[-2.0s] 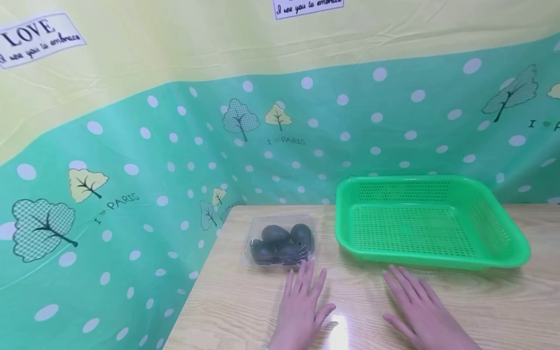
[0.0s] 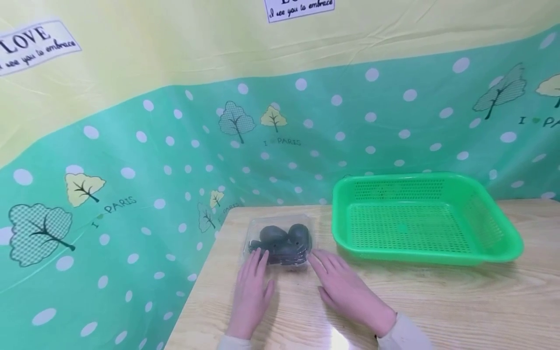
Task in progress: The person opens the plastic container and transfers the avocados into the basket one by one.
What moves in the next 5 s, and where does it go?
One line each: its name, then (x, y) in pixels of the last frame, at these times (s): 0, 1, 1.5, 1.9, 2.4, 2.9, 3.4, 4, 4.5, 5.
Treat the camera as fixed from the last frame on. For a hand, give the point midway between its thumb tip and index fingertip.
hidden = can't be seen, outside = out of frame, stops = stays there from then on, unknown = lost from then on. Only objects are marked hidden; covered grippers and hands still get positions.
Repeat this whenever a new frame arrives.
left hand: (266, 267) (252, 262) (252, 261) (252, 260) stops
right hand: (312, 271) (300, 258) (301, 254) (300, 255) (299, 254) (298, 255) (295, 253) stops

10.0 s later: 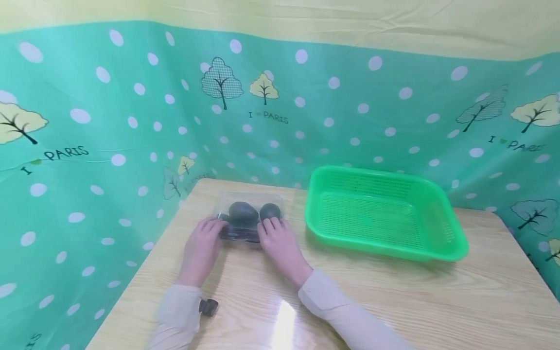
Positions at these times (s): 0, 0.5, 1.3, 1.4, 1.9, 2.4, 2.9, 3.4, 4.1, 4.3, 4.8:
left hand: (217, 231) (214, 230) (217, 234) (219, 234) (217, 233) (215, 229) (212, 222) (212, 215) (210, 204) (204, 202) (200, 200)
right hand: (259, 230) (260, 231) (261, 230) (261, 230) (261, 230) (260, 228) (259, 225) (259, 219) (264, 212) (266, 209) (271, 207)

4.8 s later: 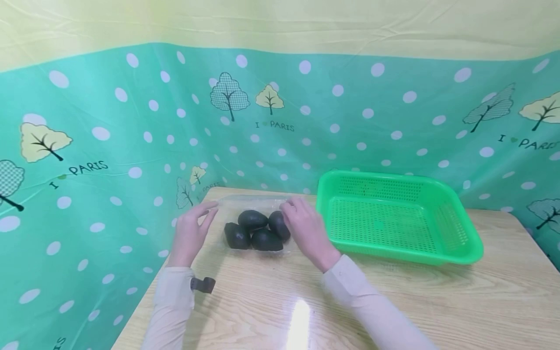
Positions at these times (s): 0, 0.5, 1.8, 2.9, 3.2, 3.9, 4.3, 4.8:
clear plastic clamshell container: (256, 227) (257, 226) (257, 220) (257, 216) stops
left hand: (211, 208) (212, 202) (215, 182) (215, 172) (215, 173) (216, 186) (216, 196) (218, 207)
right hand: (280, 213) (281, 203) (286, 186) (287, 176) (287, 175) (283, 185) (280, 196) (276, 208)

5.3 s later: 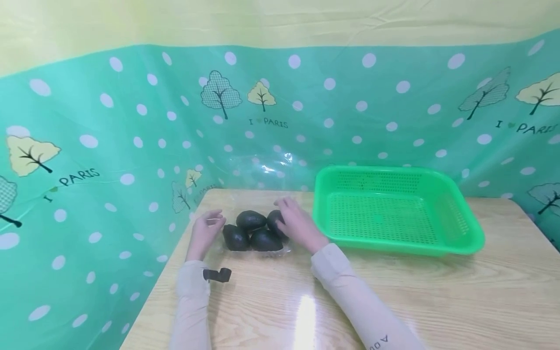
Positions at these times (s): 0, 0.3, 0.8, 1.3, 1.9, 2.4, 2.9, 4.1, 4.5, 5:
dark avocado: (277, 224) (276, 223) (275, 223) (274, 224) (273, 223) (272, 218) (277, 214) (309, 203) (319, 200) (329, 202)
right hand: (271, 214) (270, 218) (268, 224) (269, 229) (268, 225) (266, 220) (272, 214) (304, 203) (313, 199) (324, 201)

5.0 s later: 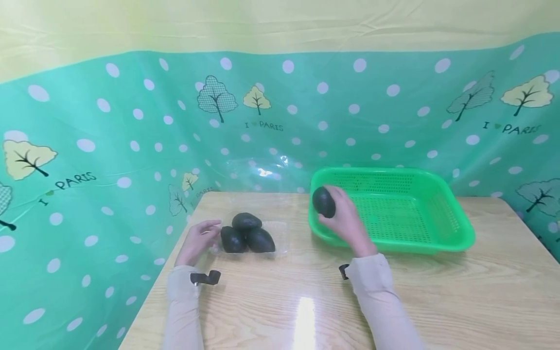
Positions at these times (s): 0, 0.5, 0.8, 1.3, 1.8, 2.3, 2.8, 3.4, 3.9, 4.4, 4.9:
dark avocado: (324, 202) (332, 210) (331, 216) (331, 220) stops
right hand: (319, 202) (328, 210) (329, 215) (328, 220) (326, 219) (316, 206) (292, 207) (274, 213) (261, 224) (253, 231) (247, 238)

